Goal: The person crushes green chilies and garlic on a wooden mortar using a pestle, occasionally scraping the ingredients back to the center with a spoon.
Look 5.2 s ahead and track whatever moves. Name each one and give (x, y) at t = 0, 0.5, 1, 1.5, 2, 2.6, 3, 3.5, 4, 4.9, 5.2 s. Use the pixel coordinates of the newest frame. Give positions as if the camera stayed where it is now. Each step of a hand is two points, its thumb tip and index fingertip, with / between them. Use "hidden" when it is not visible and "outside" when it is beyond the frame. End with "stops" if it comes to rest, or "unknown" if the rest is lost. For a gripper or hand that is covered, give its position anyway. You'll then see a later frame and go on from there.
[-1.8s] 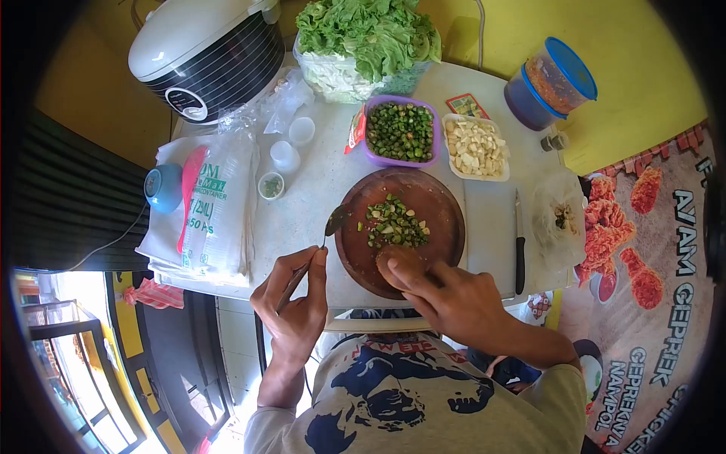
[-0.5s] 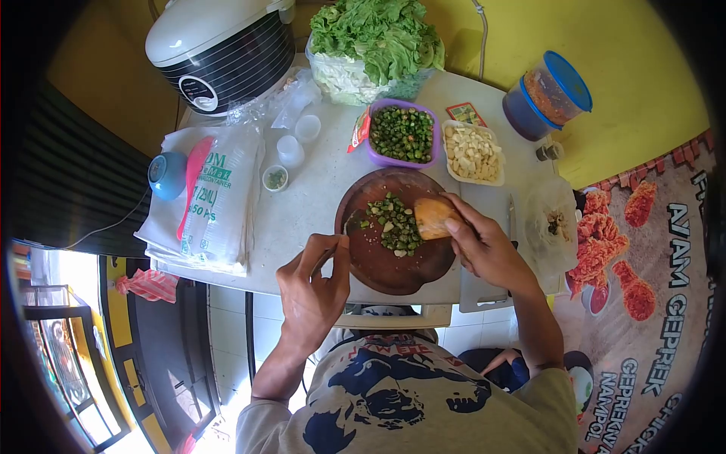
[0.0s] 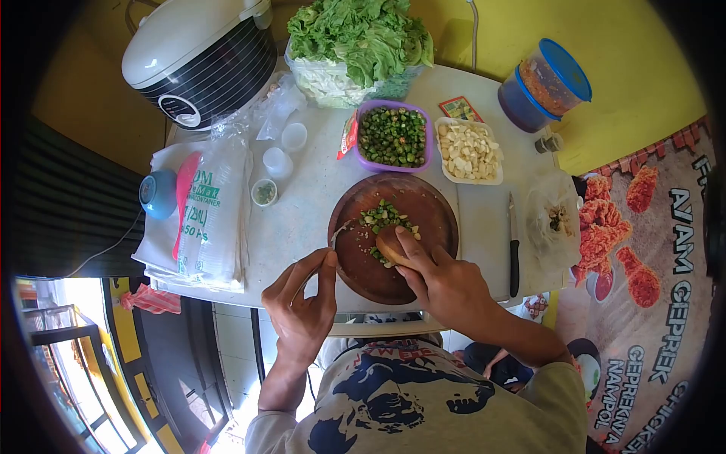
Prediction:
wooden pestle: (396, 246) (393, 245) (442, 236) (435, 213) (403, 229) (415, 227) (440, 228) (440, 237) (403, 247) (443, 230) (416, 238)
metal spoon: (331, 247) (329, 232) (346, 226) (376, 229) (373, 289) (330, 245) (335, 222) (341, 234) (336, 243) (333, 250) (357, 242)
left hand: (331, 259)/(327, 250) (327, 242)/(324, 231) (347, 232)/(342, 221) (372, 236)/(372, 224) (369, 313)/(372, 301) (329, 258)/(328, 248) (327, 227)/(328, 219) (335, 239)/(335, 230) (331, 252)/(332, 245) (330, 259)/(329, 252) (353, 253)/(356, 248)
right hand: (402, 275)/(402, 227) (406, 267)/(395, 226) (452, 240)/(445, 219) (448, 207)/(436, 192) (414, 251)/(408, 212) (425, 244)/(426, 203) (444, 244)/(465, 240) (446, 249)/(463, 249) (403, 268)/(430, 246) (452, 244)/(454, 214) (419, 255)/(430, 223)

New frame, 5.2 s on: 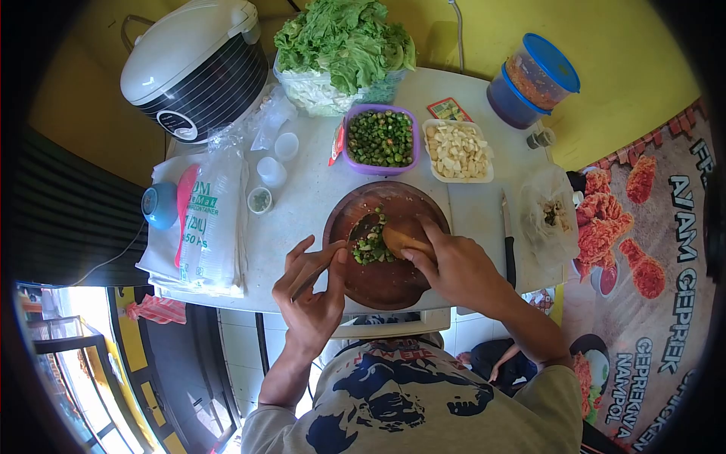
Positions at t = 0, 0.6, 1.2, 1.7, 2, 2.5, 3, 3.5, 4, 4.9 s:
wooden pestle: (406, 238) (398, 236) (421, 226) (421, 239) (410, 240) (398, 234) (435, 209) (437, 234) (437, 249) (391, 247)
metal spoon: (346, 243) (329, 235) (332, 237) (358, 236) (335, 215) (337, 214) (335, 218) (335, 238) (350, 290) (328, 253)
left hand: (342, 253)/(345, 249) (325, 245)/(325, 240) (326, 246)/(326, 239) (352, 246)/(349, 237) (330, 224)/(328, 215) (332, 224)/(331, 214) (330, 222)/(331, 215) (329, 241)/(328, 234) (344, 304)/(347, 298) (324, 262)/(325, 256)
right hand: (409, 255)/(420, 223) (404, 258)/(416, 225) (428, 244)/(447, 231) (435, 244)/(442, 253) (414, 258)/(433, 233) (406, 254)/(426, 233) (440, 224)/(443, 223) (450, 249)/(447, 243) (450, 257)/(436, 227) (409, 269)/(390, 237)

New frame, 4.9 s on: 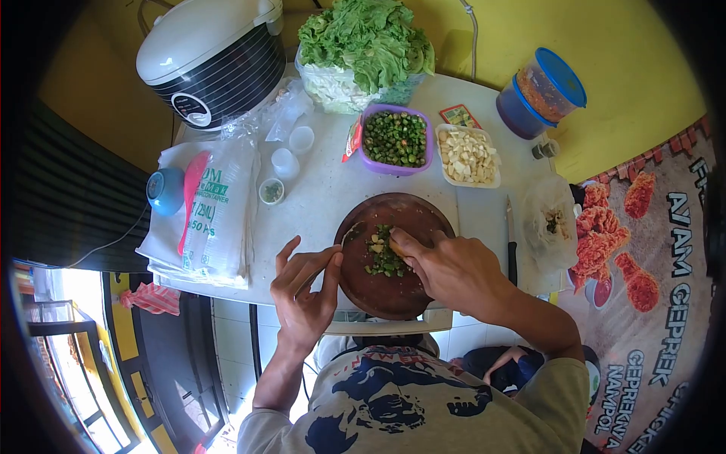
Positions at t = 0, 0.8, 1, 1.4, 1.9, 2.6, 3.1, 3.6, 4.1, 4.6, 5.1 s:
wooden pestle: (403, 244) (423, 260) (408, 250) (407, 248) (437, 250) (402, 247) (417, 223) (401, 244) (436, 246) (410, 253) (401, 248)
metal spoon: (341, 246) (346, 260) (346, 257) (343, 257) (348, 257) (340, 251) (368, 252) (364, 287) (395, 278) (364, 294) (340, 271)
left hand: (337, 255)/(339, 249) (341, 271)/(344, 265) (340, 268)/(344, 262) (337, 268)/(340, 262) (340, 266)/(343, 260) (335, 261)/(337, 256) (362, 262)/(363, 255) (359, 303)/(360, 295) (386, 302)/(393, 292) (359, 316)/(361, 309) (333, 286)/(337, 284)
right hand: (419, 267)/(401, 235) (426, 280)/(452, 274) (407, 271)/(436, 258) (414, 268)/(439, 256) (447, 260)/(441, 234) (424, 272)/(396, 237) (426, 224)/(410, 198) (420, 262)/(400, 235) (446, 255)/(438, 220) (414, 274)/(402, 242) (412, 268)/(400, 237)

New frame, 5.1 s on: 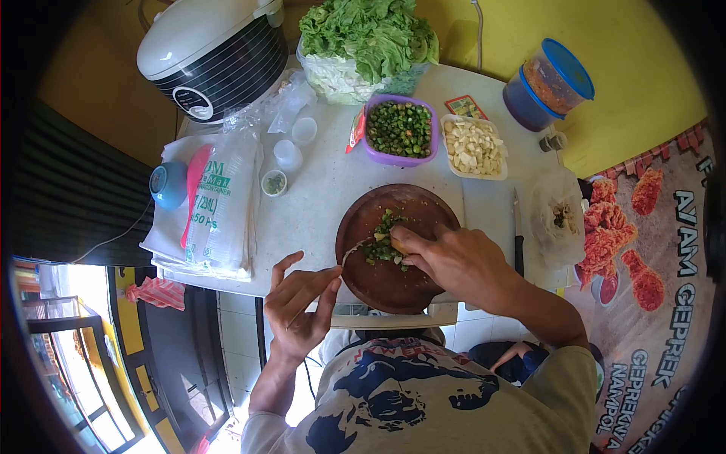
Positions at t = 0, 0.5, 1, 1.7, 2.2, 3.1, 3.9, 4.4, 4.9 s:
wooden pestle: (405, 241) (407, 266) (418, 236) (401, 236) (402, 219) (412, 250) (426, 233) (424, 216) (414, 229)
metal spoon: (343, 263) (367, 257) (376, 236) (346, 242) (341, 241) (346, 235) (351, 242) (353, 235) (344, 234)
left hand: (335, 279)/(339, 277) (361, 268)/(363, 263) (370, 249)/(372, 240) (340, 256)/(343, 250) (335, 254)/(338, 246) (340, 248)/(343, 241) (343, 253)/(345, 247) (347, 250)/(349, 244) (339, 248)/(340, 241)
right hand: (416, 261)/(404, 229) (420, 295)/(390, 271) (428, 243)/(418, 211) (422, 258)/(393, 230) (409, 220)/(394, 200) (422, 274)/(407, 240) (439, 241)/(424, 206) (436, 216)/(420, 195) (430, 246)/(413, 215)

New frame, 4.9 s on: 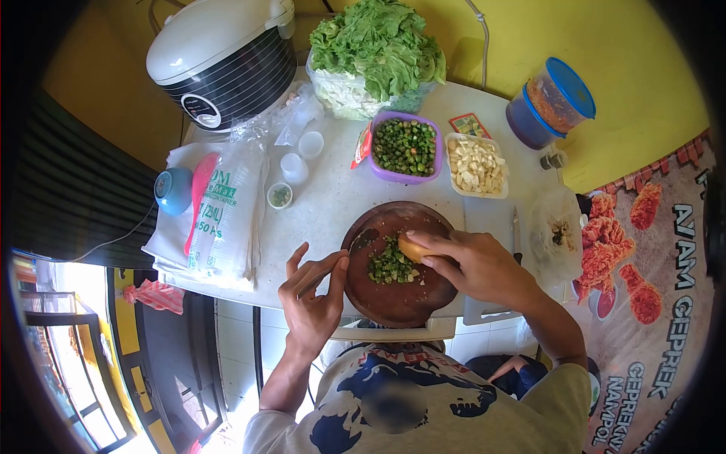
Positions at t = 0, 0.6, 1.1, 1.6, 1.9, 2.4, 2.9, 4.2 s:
wooden pestle: (416, 246) (409, 247) (432, 242) (412, 248) (416, 239) (406, 254) stops
metal spoon: (348, 250) (352, 245) (375, 253) (345, 263) (361, 264) (351, 262) stops
left hand: (343, 263)/(345, 256) (348, 259)/(349, 252) (368, 267)/(370, 258) (339, 274)/(341, 267) (354, 274)/(358, 266) (346, 273)/(347, 266) (338, 275)/(340, 267) (344, 274)/(345, 266)
right hand: (431, 263)/(416, 232) (430, 266)/(397, 239) (443, 252)/(429, 226) (418, 264)/(399, 244) (428, 249)/(409, 226) (419, 272)/(397, 246) (419, 269)/(400, 245) (419, 261)/(400, 241)

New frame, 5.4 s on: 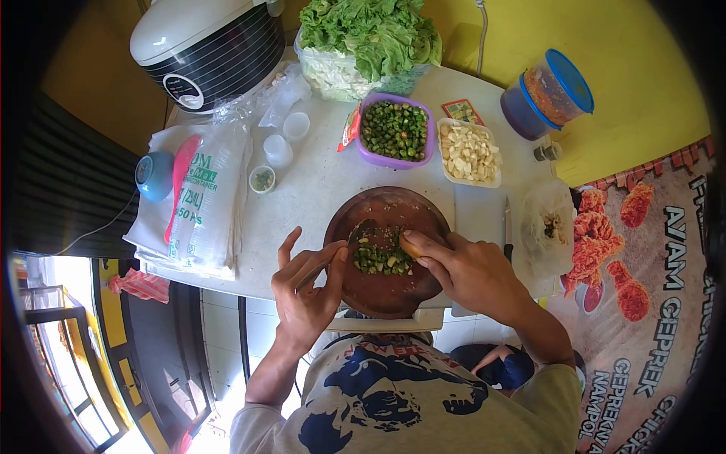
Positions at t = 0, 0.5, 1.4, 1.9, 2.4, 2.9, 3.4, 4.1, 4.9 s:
wooden pestle: (415, 245) (413, 238) (399, 228) (387, 228) (416, 236) (401, 246) (422, 225) (405, 234) (407, 251)
right hand: (427, 262)/(412, 236) (423, 247)/(410, 224) (408, 242)/(392, 218) (398, 247)/(377, 222) (428, 253)/(408, 225) (423, 271)/(397, 241) (436, 244)/(416, 214) (424, 253)/(402, 227) (417, 272)/(399, 242)

